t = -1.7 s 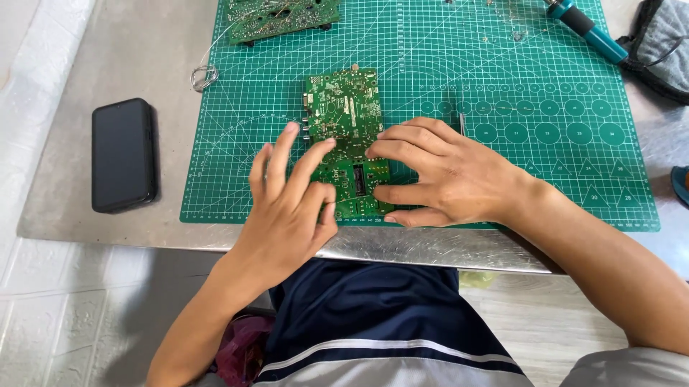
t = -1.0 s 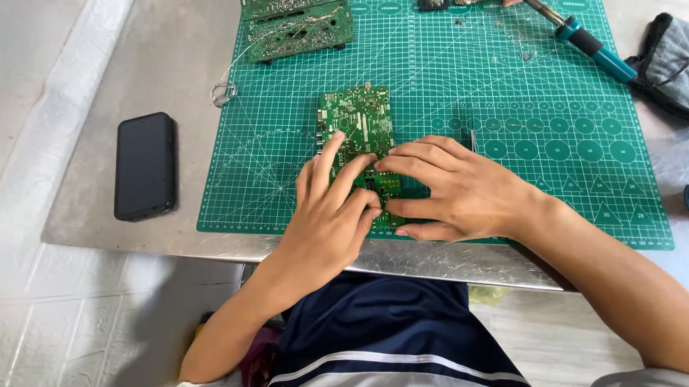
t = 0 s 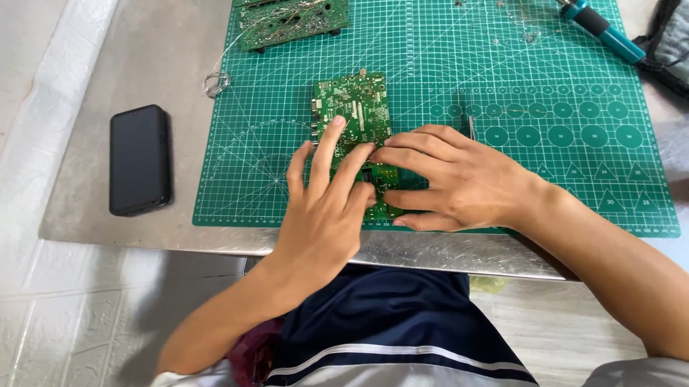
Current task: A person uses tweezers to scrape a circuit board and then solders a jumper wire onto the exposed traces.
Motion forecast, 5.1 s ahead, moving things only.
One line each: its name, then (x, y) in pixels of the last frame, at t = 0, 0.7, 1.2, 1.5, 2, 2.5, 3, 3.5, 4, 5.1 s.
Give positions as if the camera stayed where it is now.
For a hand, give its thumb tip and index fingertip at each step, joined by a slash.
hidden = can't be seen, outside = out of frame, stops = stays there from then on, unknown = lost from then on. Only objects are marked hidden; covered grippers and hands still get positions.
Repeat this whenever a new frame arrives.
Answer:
teal-handled soldering iron: (587, 18) (587, 18) (587, 18) (587, 18) (587, 18) (587, 18) (587, 18) (587, 18) (606, 3) (492, 126)
coil of solder wire: (216, 83) (216, 83) (216, 83) (216, 83) (216, 83) (216, 83) (216, 83) (216, 83) (216, 83) (305, 118)
left hand: (365, 186)/(360, 203) (357, 215)/(379, 206) (370, 192)/(352, 212) (359, 207)/(363, 198) (366, 198)/(362, 200) (328, 200)/(329, 198) (289, 194)/(316, 191) (278, 193)/(284, 167) (238, 146)/(245, 135) (295, 115)/(306, 112)
right hand: (396, 225)/(392, 198) (418, 230)/(404, 201) (416, 223)/(404, 194) (409, 228)/(399, 200) (407, 225)/(399, 201) (411, 226)/(400, 200) (416, 220)/(404, 193) outside (618, 19)/(630, 11) (507, 80)/(535, 105)

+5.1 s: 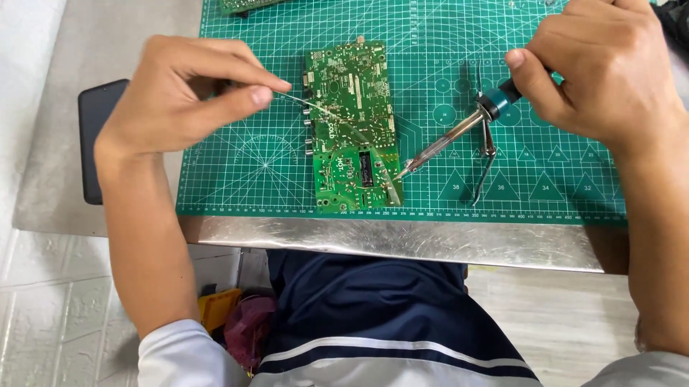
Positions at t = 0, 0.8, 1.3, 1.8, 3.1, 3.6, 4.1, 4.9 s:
coil of solder wire: (282, 95) (234, 88) (233, 86) (233, 87) (227, 91) (228, 93) (224, 93) (222, 95)
left hand: (271, 92)/(283, 88) (291, 86)/(289, 90) (291, 82)/(290, 86) (292, 87)/(291, 90) (286, 90)/(286, 95) (289, 93)/(288, 100) stops
right hand: (515, 49)/(545, 78) (499, 57)/(536, 86) (499, 58)/(534, 88) (499, 59)/(539, 89) (498, 57)/(537, 89) (499, 58)/(536, 91) (499, 57)/(544, 91) (503, 54)/(546, 91)

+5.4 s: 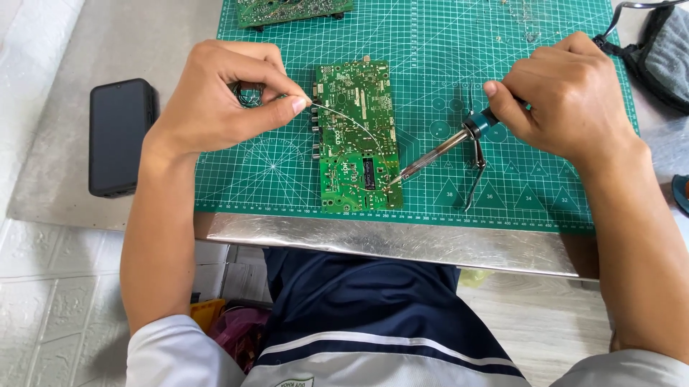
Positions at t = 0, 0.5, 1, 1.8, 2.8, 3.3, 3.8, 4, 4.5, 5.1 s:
green circuit board with black connector: (357, 135) (357, 135) (357, 135) (357, 135) (357, 135) (363, 130) (379, 111) stops
teal-handled soldering iron: (479, 124) (479, 125) (479, 126) (480, 127) (519, 96) (514, 97) (518, 97) (515, 100) (510, 106) (502, 115)
coil of solder wire: (250, 96) (251, 95) (248, 95) (244, 92) hidden hidden hidden (287, 69) (303, 83) (296, 61)
left hand: (307, 102)/(306, 108) (307, 101)/(303, 109) (306, 102)/(304, 106) (299, 98)/(298, 103) (345, 75)/(320, 66) (358, 83)/(330, 63) outside/(327, 33) (326, 54)/(338, 52) (331, 49)/(326, 65) (333, 49)/(330, 53)
right hand: (492, 83)/(529, 112) (490, 85)/(528, 115) (487, 85)/(532, 113) (490, 90)/(538, 118) (537, 59)/(582, 100) (530, 63)/(571, 99) (536, 63)/(584, 102) (533, 65)/(580, 103) (524, 72)/(566, 112) (516, 82)/(567, 114)

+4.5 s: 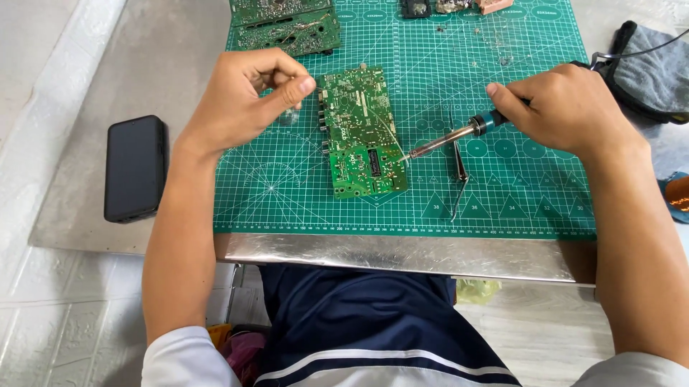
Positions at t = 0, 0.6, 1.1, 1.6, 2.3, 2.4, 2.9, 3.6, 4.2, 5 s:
coil of solder wire: (290, 112) (284, 94) (279, 93) (280, 96) (282, 97) (281, 97) (279, 99) (270, 88) (264, 80) (258, 64)
left hand: (312, 83)/(309, 95) (315, 82)/(313, 85) (327, 92)/(323, 97) (331, 95)/(325, 102) (333, 98)/(324, 105) (333, 97)/(325, 106) (331, 99)/(320, 111) (285, 43)/(275, 72) (246, 21)/(259, 29) (238, 16)/(245, 13)

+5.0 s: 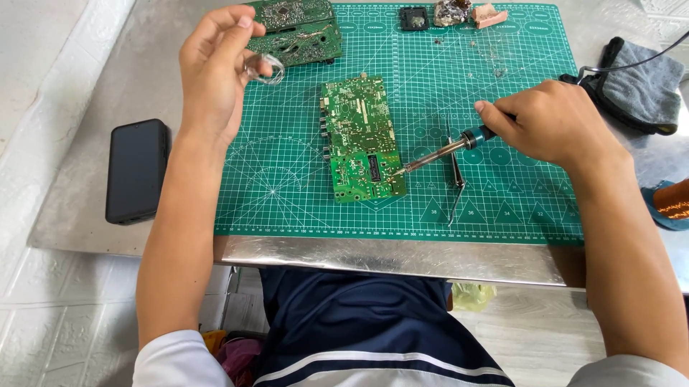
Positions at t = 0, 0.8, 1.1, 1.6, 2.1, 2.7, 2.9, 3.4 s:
coil of solder wire: (267, 70) (268, 81) (253, 79) (268, 146) (269, 139) (280, 114) (277, 109) (274, 109)
left hand: (249, 24)/(256, 22) (263, 53)/(272, 27) (245, 63)/(255, 25) (279, 76)/(299, 72) (272, 169)/(284, 130) (288, 138)/(292, 95) (290, 134)/(292, 99) (281, 124)/(293, 97)
right hand: (483, 109)/(532, 134) (483, 109)/(531, 134) (484, 105)/(526, 133) (492, 96)/(537, 129) stops

